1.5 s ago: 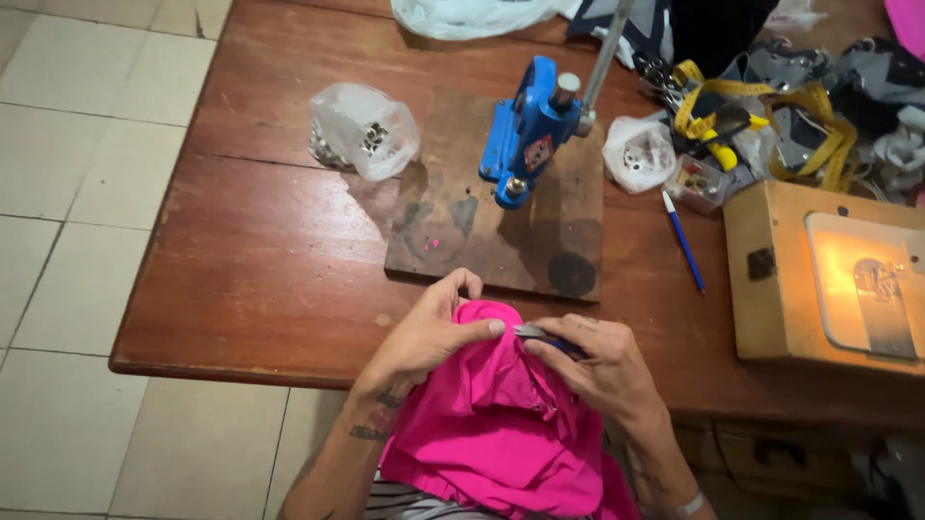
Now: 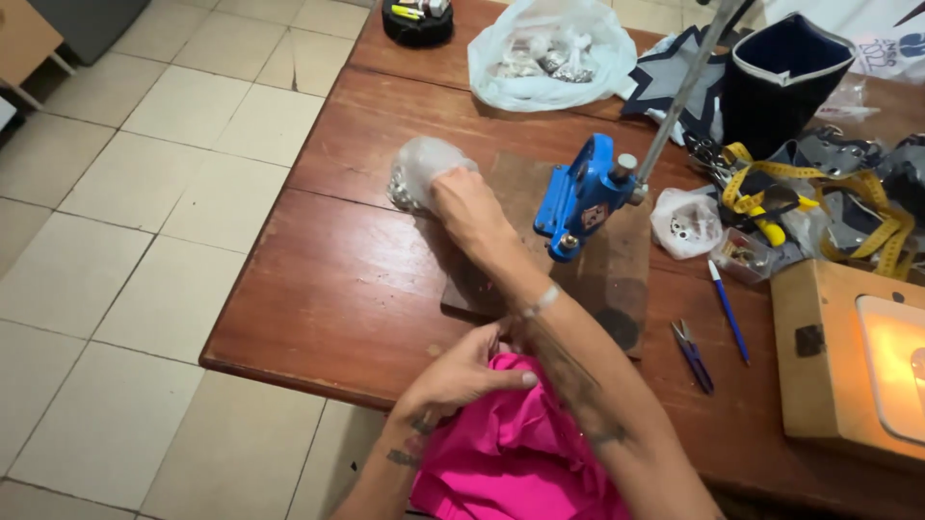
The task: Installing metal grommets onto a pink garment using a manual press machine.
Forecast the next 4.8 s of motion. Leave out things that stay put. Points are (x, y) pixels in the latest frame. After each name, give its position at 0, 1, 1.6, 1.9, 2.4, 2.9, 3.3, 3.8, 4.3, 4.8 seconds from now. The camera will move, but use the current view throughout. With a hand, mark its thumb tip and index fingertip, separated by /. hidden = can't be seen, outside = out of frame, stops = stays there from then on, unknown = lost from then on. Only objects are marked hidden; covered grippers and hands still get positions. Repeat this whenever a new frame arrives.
pink garment: (509, 448) (505, 450) (509, 456) (509, 454) (510, 455) (514, 454) (519, 453) (535, 434) (544, 388) (532, 374)
metal grommet: hidden hidden hidden hidden (486, 286) (562, 248) (567, 242) (567, 242) (567, 242) hidden
left hand: (549, 385)/(540, 351) (541, 384)/(525, 354) (547, 381)/(530, 351) (547, 382)/(528, 351) (542, 387)/(538, 353) (543, 386)/(524, 362) (542, 385)/(523, 362) (547, 325)/(529, 310) (554, 255)/(529, 241) (554, 220)/(533, 207)
right hand: (443, 197)/(441, 203) (430, 198)/(425, 188) (416, 189)/(437, 189) (426, 193)/(434, 187) (492, 277)/(503, 263) (556, 245)/(594, 238) (579, 280)/(612, 257) (605, 334)/(594, 351) (587, 258)/(579, 263) (579, 220)/(575, 233)

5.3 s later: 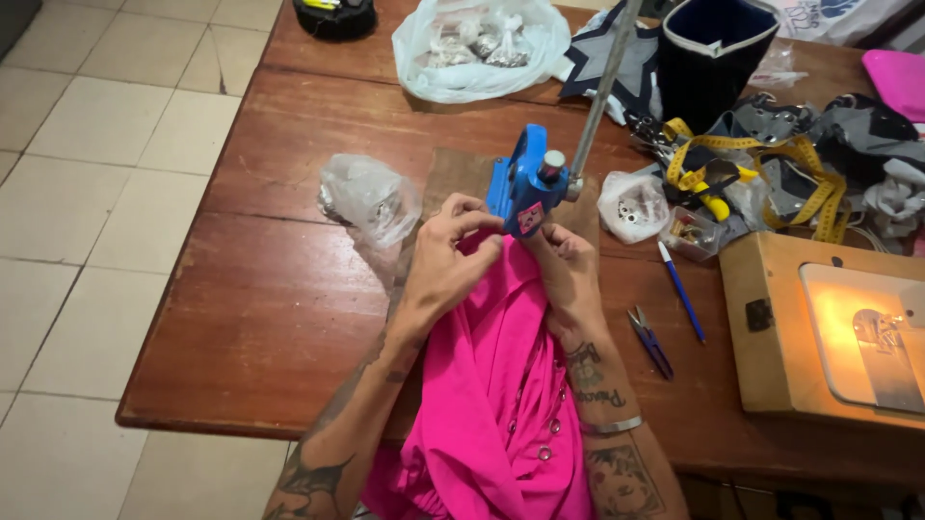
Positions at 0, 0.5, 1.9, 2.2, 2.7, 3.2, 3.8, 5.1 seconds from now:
left hand: (497, 240)/(505, 229) (507, 249)/(508, 231) (508, 258)/(507, 235) (507, 255)/(506, 231) (513, 259)/(513, 241) (514, 257)/(512, 247) (513, 265)/(512, 243) (517, 263)/(514, 236)
right hand: (515, 223)/(519, 240) (513, 223)/(521, 239) (517, 233)/(523, 235) (517, 233)/(524, 237) (516, 234)/(521, 237) (515, 234)/(518, 235) (518, 235)/(523, 237) (627, 215)/(633, 210)

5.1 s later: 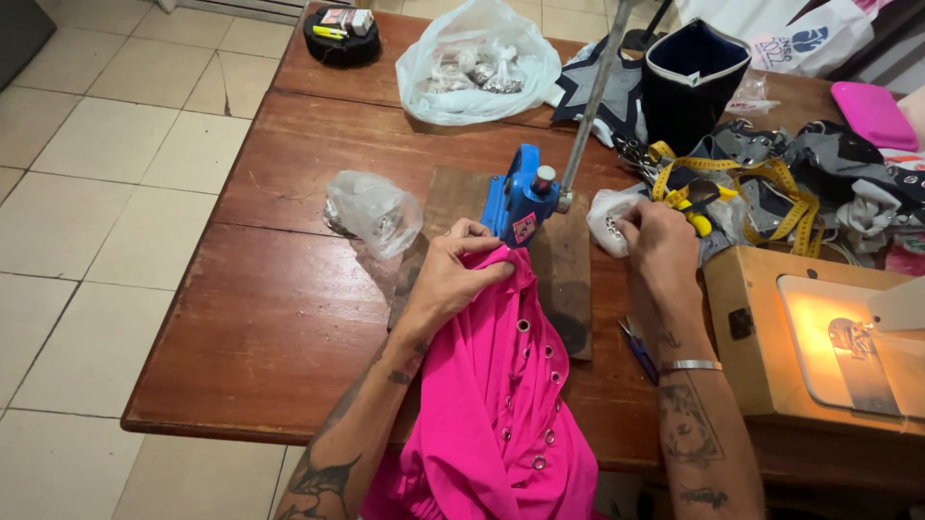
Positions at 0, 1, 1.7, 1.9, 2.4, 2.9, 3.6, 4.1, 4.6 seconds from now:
pink garment: (491, 393) (491, 392) (490, 392) (491, 393) (489, 392) (488, 390) (487, 391) (487, 390) (491, 412)
left hand: (513, 269)/(510, 244) (514, 268)/(511, 246) (513, 269)/(510, 248) (513, 269)/(510, 247) (510, 266)/(507, 246) (510, 267)/(508, 245) (507, 266)/(509, 245) (504, 274)/(498, 216) outside
right hand: (616, 228)/(622, 223) (622, 228)/(626, 214) (634, 226)/(633, 218) (608, 225)/(612, 225) (514, 249)/(515, 248) (501, 258)/(512, 250) (485, 258)/(522, 214) (491, 260)/(511, 218) (510, 260)/(534, 217)

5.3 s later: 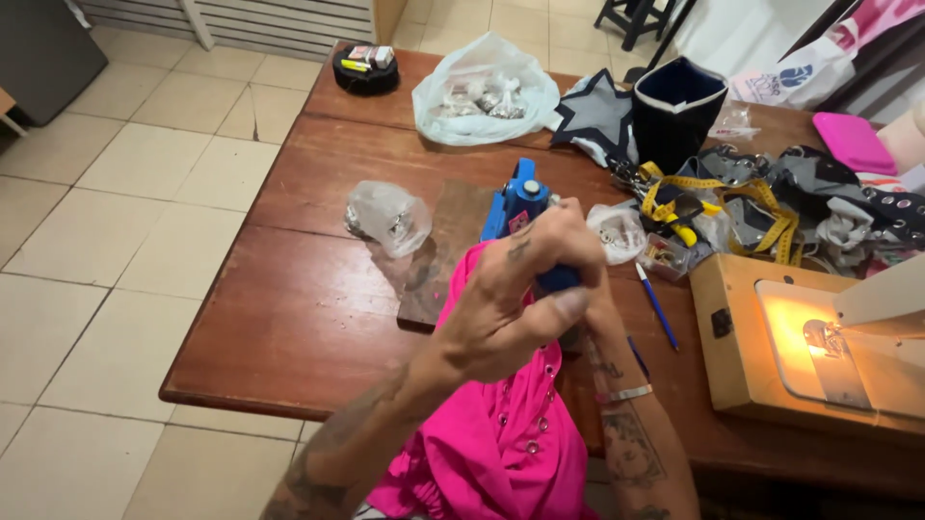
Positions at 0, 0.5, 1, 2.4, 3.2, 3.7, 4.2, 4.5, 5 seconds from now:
pink garment: (491, 404) (491, 404) (491, 404) (491, 404) (492, 380) (485, 416) (493, 436) stops
metal press lever with blue grip: (558, 253) (548, 253) (542, 268) (573, 85) (569, 101) stops
metal grommet: hidden hidden hidden hidden (506, 249) (492, 312) (504, 332) (506, 332) (515, 342)
left hand: (581, 286)/(592, 278) (547, 347)/(551, 360) (533, 302)/(505, 330) outside/(593, 12) (469, 233)/(475, 238) (493, 300)/(488, 311) (512, 326)/(512, 332) (510, 322)/(514, 330) (506, 334)/(510, 340)
right hand: (526, 253)/(537, 253) (522, 253)/(544, 225) (505, 252)/(533, 222) (504, 251)/(529, 214) (518, 241)/(518, 242) (509, 299)/(509, 296) (497, 338)/(496, 338) (511, 323)/(504, 331) (523, 331)/(519, 326)

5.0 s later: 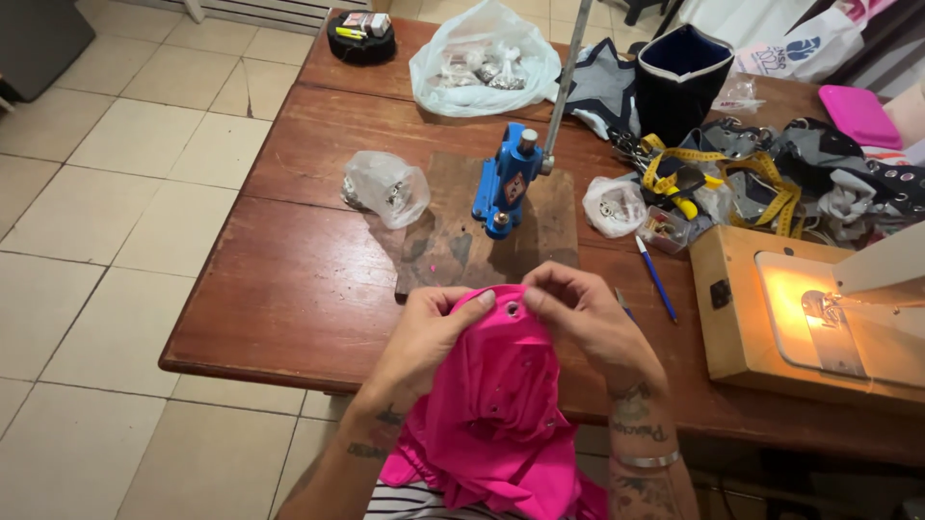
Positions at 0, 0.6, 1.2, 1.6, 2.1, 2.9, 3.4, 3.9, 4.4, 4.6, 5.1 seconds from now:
pink garment: (491, 407) (544, 475) (511, 404) (509, 383) (510, 374) (491, 378) stops
purple thread snips: (623, 302) (623, 302) (623, 302) (623, 302) (618, 295) (522, 312) (515, 314) (514, 313) (521, 314) (515, 313) (510, 314)
metal grommet: (512, 309) (611, 371) (541, 322) (532, 322) (525, 319) hidden hidden hidden hidden hidden hidden
left hand: (502, 301)/(506, 307) (456, 303)/(468, 342) (500, 300)/(497, 307) (494, 304)/(498, 304) (496, 313)/(492, 303) (492, 321)/(471, 305) stops
right hand: (519, 298)/(516, 293) (631, 331)/(629, 347) (555, 302)/(550, 313) (545, 319)/(549, 308) (617, 315)/(626, 306) (514, 348)/(526, 335) (510, 347)/(517, 335) (512, 345)/(510, 334) (518, 347)/(522, 331) (512, 342)/(518, 329) (509, 342)/(514, 328)

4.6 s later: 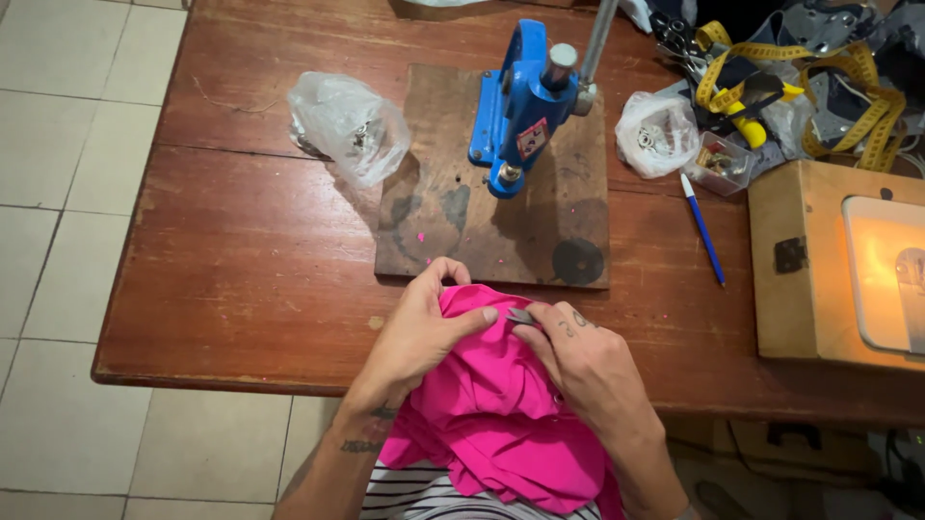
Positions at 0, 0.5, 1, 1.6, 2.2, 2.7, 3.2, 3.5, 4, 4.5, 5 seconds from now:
pink garment: (491, 397) (489, 398) (488, 398) (489, 399) (490, 400) (489, 402) (499, 399) (498, 405) (467, 401) (459, 400) (460, 394)
purple thread snips: (525, 318) (519, 317) (514, 316) (532, 316) (520, 318) (512, 319) (645, 265) (654, 290) stops
left hand: (495, 308)/(468, 291) (494, 308)/(465, 290) (494, 309)/(464, 294) (492, 309)/(461, 292) (494, 309)/(461, 293) (494, 309)/(460, 294) (498, 313)/(468, 286) (503, 318)/(470, 289) (470, 317)/(441, 288) (461, 307)/(435, 282) (464, 305)/(436, 282)
right hand: (519, 334)/(526, 314) (515, 333)/(521, 312) (515, 331)/(520, 312) (532, 332)/(534, 309) (517, 333)/(522, 307) (513, 330)/(516, 312) (636, 269)/(654, 254) (578, 282)/(577, 259) (319, 127)/(311, 117) (331, 115)/(333, 96) (346, 119)/(343, 91)

